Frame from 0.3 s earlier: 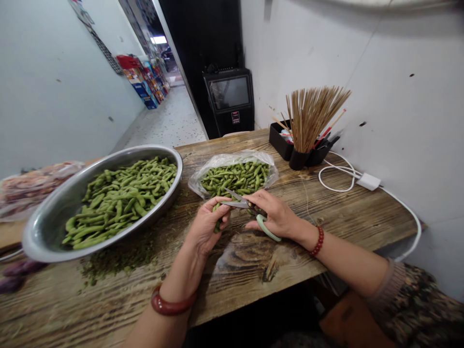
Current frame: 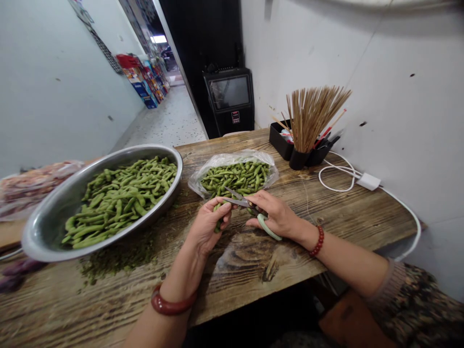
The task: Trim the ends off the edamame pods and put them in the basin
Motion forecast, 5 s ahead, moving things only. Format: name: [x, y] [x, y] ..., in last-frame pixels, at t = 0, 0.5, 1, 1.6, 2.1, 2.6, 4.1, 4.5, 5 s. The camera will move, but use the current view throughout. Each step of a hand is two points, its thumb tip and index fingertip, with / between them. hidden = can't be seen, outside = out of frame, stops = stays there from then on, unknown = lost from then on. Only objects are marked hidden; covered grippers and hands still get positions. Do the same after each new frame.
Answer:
scissors with pale green handles: [252, 209] [254, 204] [253, 209] [252, 211] [252, 211] [252, 211] [274, 189] [268, 193] [265, 191]
left hand: [234, 205]/[231, 205] [233, 204]/[234, 199] [238, 208]/[236, 205] [237, 211]/[237, 208] [237, 212]/[237, 209] [238, 210]/[238, 208] [225, 187]/[227, 184] [227, 194]/[230, 190] [245, 194]/[241, 184]
right hand: [248, 225]/[243, 200] [250, 219]/[245, 197] [249, 227]/[243, 201] [250, 229]/[242, 202] [250, 231]/[242, 204] [250, 228]/[243, 206] [263, 193]/[262, 178] [258, 202]/[254, 186] [258, 206]/[254, 185]

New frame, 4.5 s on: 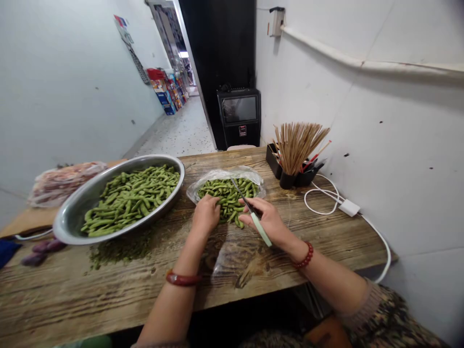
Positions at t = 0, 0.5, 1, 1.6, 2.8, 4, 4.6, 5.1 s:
small handful of green edamame pods: hidden [225, 204] [222, 215] [223, 215] [221, 205] [213, 217] [217, 211] [218, 213]
left hand: [220, 205]/[223, 202] [231, 208]/[231, 199] [234, 212]/[238, 210] [236, 213]/[236, 218] [228, 206]/[226, 205] [225, 219]/[225, 219] [228, 212]/[226, 211] [227, 210]/[228, 207]
right hand: [239, 217]/[239, 202] [243, 219]/[242, 201] [242, 230]/[237, 205] [243, 229]/[238, 211] [242, 229]/[237, 202] [245, 216]/[245, 199] [244, 217]/[243, 201] [243, 219]/[242, 203]

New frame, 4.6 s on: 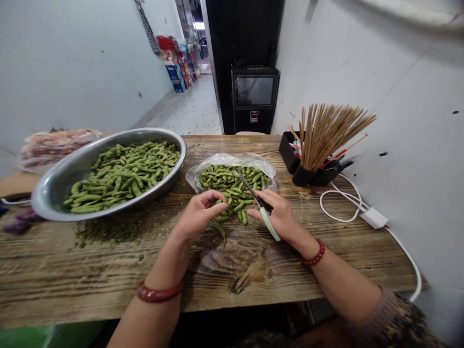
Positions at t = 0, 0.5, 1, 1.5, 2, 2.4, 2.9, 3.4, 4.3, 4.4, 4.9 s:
scissors with pale green handles: [259, 204] [256, 204] [251, 212] [248, 213] [252, 209] [250, 209] [251, 210] [251, 209] [253, 210] [254, 205] [257, 204]
small handful of green edamame pods: [218, 202] [218, 205] [215, 203] [220, 204] [219, 202] [216, 205] [220, 203] [218, 202] [217, 202] [212, 201] [213, 214]
left hand: [230, 205]/[228, 203] [229, 202]/[231, 199] [232, 204]/[229, 203] [238, 208]/[237, 207] [233, 202]/[228, 203] [228, 198]/[224, 197] [232, 200]/[226, 199] [229, 200]/[225, 199] [227, 199]/[223, 198] [224, 196]/[220, 196] [228, 217]/[228, 219]
right hand: [248, 213]/[249, 193] [247, 215]/[248, 196] [244, 227]/[241, 201] [242, 233]/[238, 204] [244, 224]/[242, 204] [244, 225]/[243, 198] [243, 227]/[242, 199] [245, 225]/[242, 201] [245, 222]/[244, 202] [246, 220]/[245, 199] [248, 217]/[248, 196]

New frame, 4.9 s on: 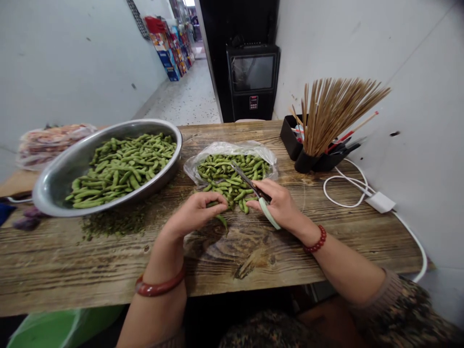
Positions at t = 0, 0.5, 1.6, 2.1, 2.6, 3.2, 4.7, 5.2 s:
scissors with pale green handles: [257, 192] [257, 192] [252, 196] [249, 200] [249, 200] [250, 198] [257, 193] [257, 192]
small handful of green edamame pods: [212, 204] hidden [215, 189] [219, 195] [218, 194] [214, 197] [207, 198] [222, 197]
right hand: [248, 206]/[248, 185] [248, 205]/[248, 185] [245, 213]/[243, 190] [243, 220]/[239, 193] [244, 217]/[241, 201] [243, 216]/[241, 188] [247, 204]/[248, 184] [247, 205]/[247, 185]

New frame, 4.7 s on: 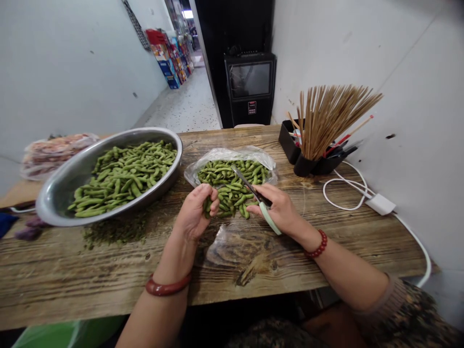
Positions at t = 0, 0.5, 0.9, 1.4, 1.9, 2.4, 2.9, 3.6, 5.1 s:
scissors with pale green handles: [257, 198] [257, 198] [258, 196] [258, 196] [260, 195] [258, 196] [257, 196] [252, 203] [249, 204]
small handful of green edamame pods: [208, 205] [222, 203] [214, 198] [214, 201] [206, 203] [200, 202] [213, 203] [216, 202] [211, 203]
left hand: [213, 187]/[211, 195] [234, 207]/[234, 201] [230, 196]/[224, 194] [233, 203]/[229, 200] [221, 207]/[222, 205] [207, 204]/[210, 200] [227, 204]/[227, 205] [234, 200]/[234, 198] [225, 193]/[223, 192]
right hand: [248, 209]/[248, 189] [248, 211]/[247, 190] [248, 208]/[248, 190] [248, 207]/[248, 188] [249, 206]/[250, 186] [248, 207]/[249, 190] [248, 207]/[249, 190] [245, 222]/[241, 196] [244, 221]/[241, 194]

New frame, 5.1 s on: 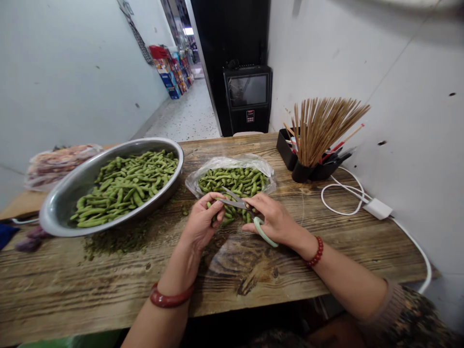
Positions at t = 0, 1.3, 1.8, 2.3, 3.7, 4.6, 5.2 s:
small handful of green edamame pods: [212, 211] [213, 212] [216, 212] [222, 215] [214, 209] stops
left hand: [226, 201]/[224, 199] [225, 200]/[224, 201] [231, 213]/[229, 216] [230, 220]/[230, 220] [233, 211]/[228, 206] [226, 203]/[222, 202] [231, 207]/[229, 204]
right hand: [244, 229]/[241, 201] [246, 223]/[244, 202] [246, 221]/[246, 198] [247, 219]/[246, 198] [244, 235]/[239, 206] [245, 225]/[243, 201] [243, 232]/[239, 204]

